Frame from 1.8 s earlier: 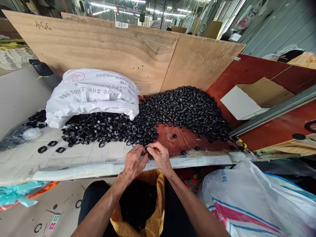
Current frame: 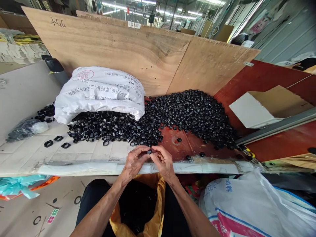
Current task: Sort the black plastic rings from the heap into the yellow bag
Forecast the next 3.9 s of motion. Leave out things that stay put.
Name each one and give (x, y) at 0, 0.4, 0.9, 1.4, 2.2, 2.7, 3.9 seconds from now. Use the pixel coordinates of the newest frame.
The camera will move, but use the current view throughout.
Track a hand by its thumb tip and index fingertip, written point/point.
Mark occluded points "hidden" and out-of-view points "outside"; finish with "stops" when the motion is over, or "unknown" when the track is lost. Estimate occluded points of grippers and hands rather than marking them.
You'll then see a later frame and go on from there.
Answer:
small black plastic ring: (150, 151) (147, 169) hidden hidden hidden hidden hidden
small black plastic ring: hidden hidden (157, 149) (150, 148) (147, 153) (147, 152) hidden
left hand: (150, 155)/(150, 150) (143, 173)/(150, 169) (146, 149)/(148, 147) (148, 151)/(145, 150) (149, 156)/(149, 152) (148, 154)/(147, 150) (148, 181)/(147, 178)
right hand: (153, 154)/(151, 154) (147, 167)/(147, 171) (156, 150)/(154, 147) (153, 152)/(155, 151) (149, 150)/(152, 159) (152, 151)/(151, 158) (152, 165)/(154, 170)

